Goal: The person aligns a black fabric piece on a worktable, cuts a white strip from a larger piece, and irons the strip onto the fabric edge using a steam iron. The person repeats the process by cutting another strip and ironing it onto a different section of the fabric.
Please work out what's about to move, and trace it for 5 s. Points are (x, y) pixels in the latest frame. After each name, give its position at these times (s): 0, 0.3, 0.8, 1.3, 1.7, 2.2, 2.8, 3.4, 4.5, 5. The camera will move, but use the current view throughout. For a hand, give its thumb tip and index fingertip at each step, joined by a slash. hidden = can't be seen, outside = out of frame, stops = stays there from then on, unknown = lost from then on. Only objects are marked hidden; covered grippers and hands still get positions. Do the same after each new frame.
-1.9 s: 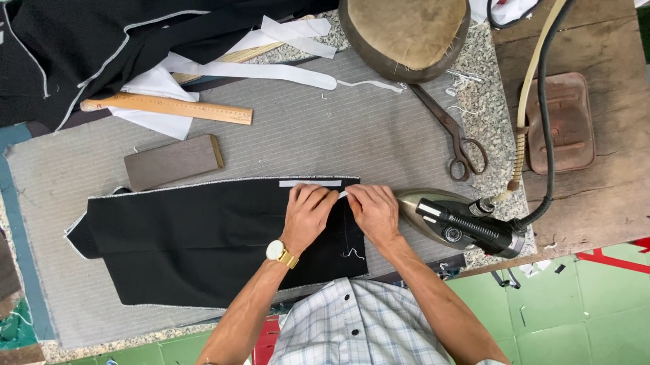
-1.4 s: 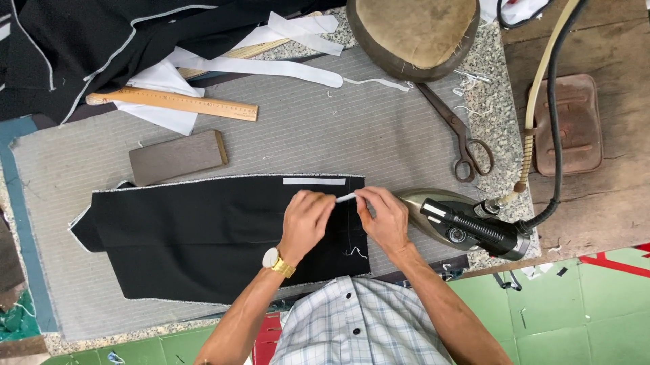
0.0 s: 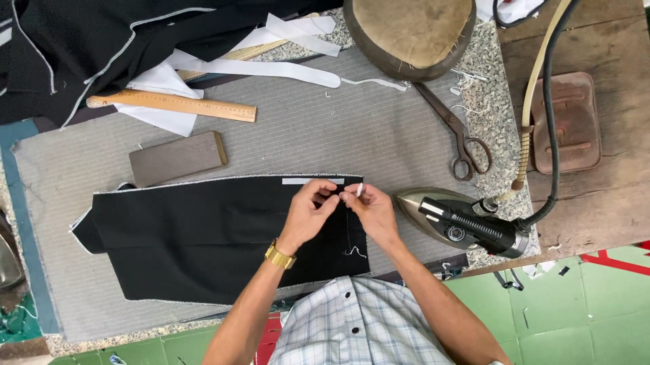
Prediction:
left hand: (338, 198)/(336, 187) (350, 212)/(344, 192) (348, 199)/(346, 192) (342, 194)/(340, 191) (352, 195)/(353, 194) (339, 184)/(339, 186) (336, 190)/(335, 181) (349, 206)/(342, 183) (347, 208)/(337, 183) (347, 207)/(337, 181)
right hand: (344, 196)/(345, 188) (352, 187)/(347, 184) (352, 193)/(349, 187) (358, 187)/(355, 182) (356, 189)/(353, 185) (358, 194)/(364, 182) (352, 205)/(352, 185) stops

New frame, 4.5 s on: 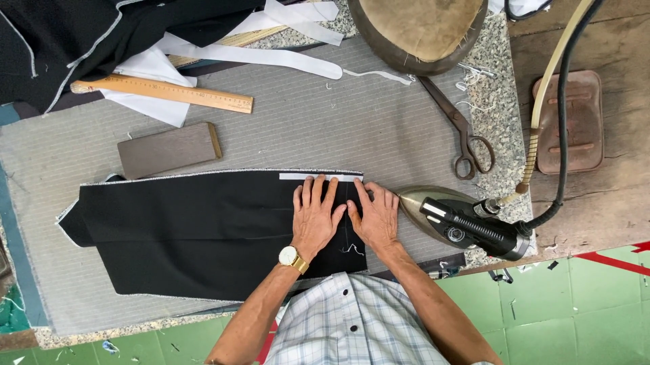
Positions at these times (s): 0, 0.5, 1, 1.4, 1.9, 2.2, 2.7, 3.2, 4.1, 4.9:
steam iron with black handle: (462, 222) (462, 222) (462, 222) (462, 222) (462, 222) (455, 220) (427, 205) (398, 187) (351, 176) (430, 206)
left hand: (345, 205)/(336, 179) (345, 204)/(335, 178) (344, 204)/(336, 178) (344, 205)/(336, 178) (344, 205)/(336, 179) (342, 205)/(335, 180) (343, 205)/(335, 179) (342, 205)/(335, 179) (267, 198)/(255, 184) (266, 199)/(255, 184)
right hand: (349, 203)/(355, 181) (349, 203)/(355, 181) (349, 202)/(355, 181) (349, 202)/(356, 182) (358, 219)/(359, 200) (431, 229)/(441, 189) (397, 221)/(404, 193) (365, 198)/(377, 184) (312, 196)/(325, 180) (388, 211)/(405, 206)

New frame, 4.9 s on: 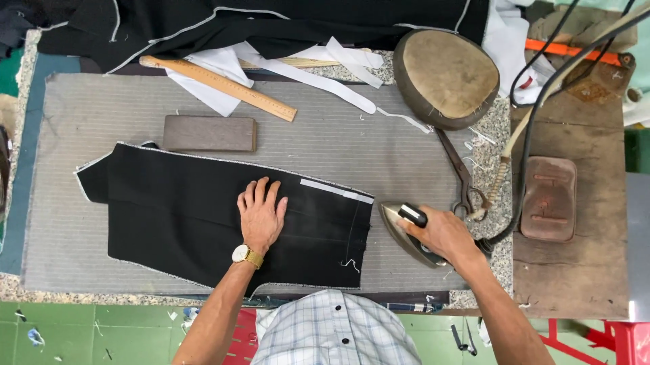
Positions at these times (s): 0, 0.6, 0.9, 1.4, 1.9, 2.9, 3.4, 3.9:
steam iron with black handle: (432, 236) (358, 192) (335, 180) (394, 207) (425, 243) (505, 293) hidden hidden
dark wooden pressing block: (209, 134) (209, 134) (209, 134) (211, 134) (247, 151) (339, 190) (356, 105) (356, 105)
left hand: (286, 198)/(279, 183) (282, 197)/(274, 184) (281, 196)/(273, 184) (221, 166)/(212, 124) (249, 178)/(249, 137) (334, 209)/(351, 178) (331, 179)/(323, 161) (387, 284)/(395, 265)
right hand: (398, 229)/(412, 230) (319, 196)/(337, 191) (296, 184)/(315, 177) (358, 203)/(376, 202) (394, 230)/(409, 236) (484, 267)/(496, 283) unknown

